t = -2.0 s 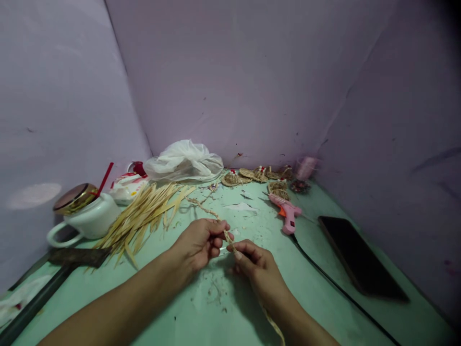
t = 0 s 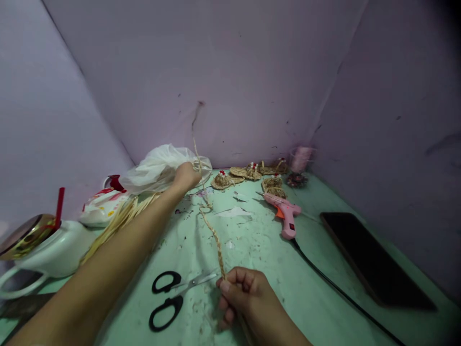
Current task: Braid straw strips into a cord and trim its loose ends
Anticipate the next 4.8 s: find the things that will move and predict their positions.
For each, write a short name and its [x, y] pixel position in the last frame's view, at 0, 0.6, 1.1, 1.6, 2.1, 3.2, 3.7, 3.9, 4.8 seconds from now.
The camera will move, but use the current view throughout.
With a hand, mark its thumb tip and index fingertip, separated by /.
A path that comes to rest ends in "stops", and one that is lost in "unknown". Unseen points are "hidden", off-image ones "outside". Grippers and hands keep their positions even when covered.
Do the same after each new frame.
braided straw cord: [218, 246] [213, 261] [216, 274] [228, 252] [229, 253] [207, 278] [204, 276] [203, 278] [213, 264]
black-handled scissors: [180, 290] [180, 290] [180, 290] [194, 285] [186, 287] [197, 290] [197, 291] [197, 291] [193, 275]
left hand: [206, 169]/[202, 165] [227, 259]/[220, 271] [222, 249]/[213, 260] [162, 324]/[183, 310] [157, 308]/[182, 292] [178, 315]/[203, 276] [178, 314]/[203, 276] [177, 315]/[202, 277] [178, 298]/[194, 265]
right hand: [216, 279]/[223, 293] [211, 303]/[211, 311] [212, 301]/[215, 311] [224, 270]/[223, 261] [225, 271]/[224, 263] [220, 303]/[215, 286] [221, 302]/[215, 288] [219, 303]/[214, 289] [219, 279]/[214, 275]

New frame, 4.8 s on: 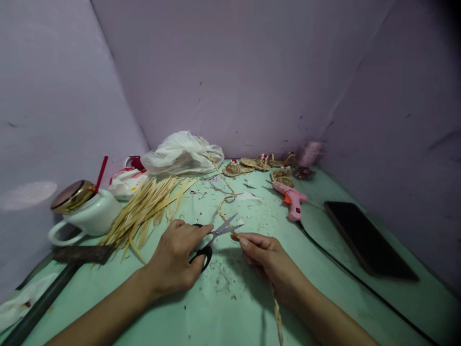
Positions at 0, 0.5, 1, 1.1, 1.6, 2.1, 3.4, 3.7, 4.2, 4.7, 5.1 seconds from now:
braided straw cord: [231, 229] [231, 227] [226, 232] [225, 232] [224, 235] [222, 238] [235, 227] [238, 226] [236, 233] [206, 254] [205, 256]
black-handled scissors: [212, 238] [213, 242] [214, 247] [214, 247] [213, 248] [216, 252] [206, 229] [203, 228] [200, 226] [189, 218] [182, 216]
left hand: [201, 253]/[215, 229] [203, 257]/[219, 232] [201, 259]/[221, 236] [200, 259]/[221, 237] [198, 257]/[221, 238] [201, 266]/[223, 239] [213, 245]/[211, 230] [199, 244]/[205, 226] [205, 238]/[203, 222] [199, 236]/[202, 215] [202, 226]/[187, 210]
right hand: [238, 238]/[230, 239] [238, 240]/[232, 238] [240, 251]/[232, 244] [238, 252]/[232, 244] [241, 253]/[235, 247] [238, 264]/[229, 255] [236, 242]/[229, 243] [237, 239]/[229, 239] [236, 251]/[234, 234] [215, 286]/[208, 271] [222, 280]/[221, 280]

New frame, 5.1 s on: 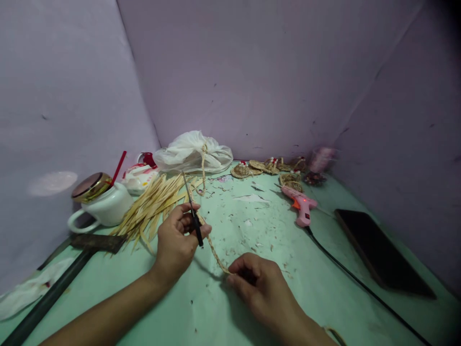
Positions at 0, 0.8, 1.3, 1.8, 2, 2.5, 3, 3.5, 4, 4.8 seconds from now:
braided straw cord: [214, 253] [241, 220] [239, 222] [249, 216] [239, 218] [252, 210] [228, 221] [245, 219] [233, 223] [238, 222]
black-handled scissors: [194, 212] [222, 245] [222, 249] [206, 224] [207, 221] [217, 276] [206, 267] stops
left hand: [213, 223]/[198, 207] [211, 257]/[226, 234] [209, 257]/[229, 240] [218, 233]/[213, 221] [220, 228]/[214, 218] [198, 278]/[222, 280] [213, 197]/[217, 199] [246, 200]/[244, 207] [237, 196]/[234, 204] [237, 204]/[240, 203]
right hand: [230, 278]/[229, 278] [244, 249]/[241, 241] [248, 248]/[246, 246] [249, 241]/[245, 229] [243, 249]/[238, 238] [254, 239]/[249, 227] [243, 263]/[228, 249] [245, 244]/[244, 252] [241, 258]/[247, 267] [244, 241]/[241, 245]

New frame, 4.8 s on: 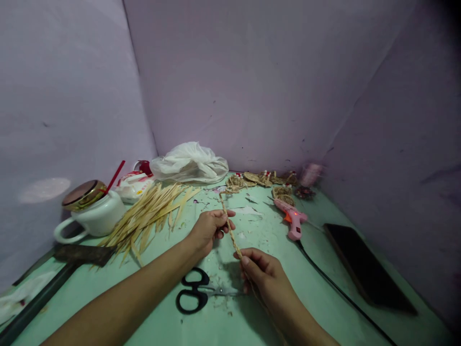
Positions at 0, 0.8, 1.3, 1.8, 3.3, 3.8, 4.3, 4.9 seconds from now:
braided straw cord: [232, 235] [222, 229] [231, 201] [224, 211] [213, 212] [199, 204] [210, 219] [232, 250]
left hand: [231, 216]/[234, 215] [231, 212]/[231, 221] [221, 227]/[219, 232] [230, 216]/[228, 228] [211, 127]/[209, 127] [195, 103]/[194, 108] [205, 139]/[195, 140] [241, 233]/[229, 242]
right hand: [237, 255]/[234, 258] [247, 201]/[237, 214] [242, 154]/[246, 162] [228, 170]/[229, 180] unknown

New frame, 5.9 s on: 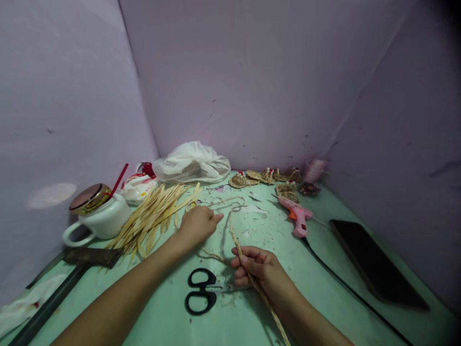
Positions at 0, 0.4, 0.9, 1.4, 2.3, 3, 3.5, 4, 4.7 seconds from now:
braided straw cord: [232, 229] [238, 227] [240, 229] [240, 231] [241, 230] [240, 232] [232, 233] [230, 237] [234, 244]
black-handled scissors: [207, 290] [221, 288] [205, 258] [215, 250] [215, 247] [216, 248] [219, 253] [219, 254] [214, 243]
left hand: [223, 217]/[212, 229] [192, 311]/[217, 294] [192, 269]/[209, 257] [205, 262]/[219, 241] [202, 257]/[216, 240] [207, 265]/[218, 241] [209, 267]/[223, 241] [202, 267]/[222, 244] [205, 260]/[217, 234]
right hand: [235, 256]/[233, 253] [241, 248]/[238, 244] [243, 247]/[239, 242] [247, 248]/[239, 241] [249, 246]/[241, 239] [245, 245]/[241, 240] [240, 255]/[234, 248] [237, 259]/[232, 255] [239, 254]/[234, 251]

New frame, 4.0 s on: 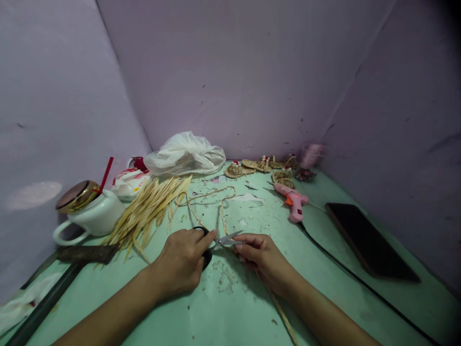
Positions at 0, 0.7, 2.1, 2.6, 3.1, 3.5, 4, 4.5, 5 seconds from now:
braided straw cord: [225, 226] [229, 233] [242, 211] [219, 233] [209, 249] [209, 247] [234, 222] [222, 224] [222, 228]
black-handled scissors: [216, 243] [210, 233] [219, 275] [189, 217] [194, 220] [194, 221] [198, 230] [217, 244] [218, 246]
left hand: [199, 256]/[218, 233] [200, 250]/[212, 224] [200, 283]/[227, 267] [200, 227]/[194, 211] [209, 230]/[198, 214] [211, 234]/[200, 216] [205, 243]/[205, 225] [206, 259]/[220, 233] [204, 261]/[221, 236]
right hand: [232, 247]/[227, 243] [234, 242]/[229, 239] [248, 227]/[244, 227] [233, 250]/[230, 255] [213, 273]/[213, 276] [213, 270]/[212, 272] [235, 237]/[233, 236] [236, 248]/[234, 239] [235, 252]/[232, 246]

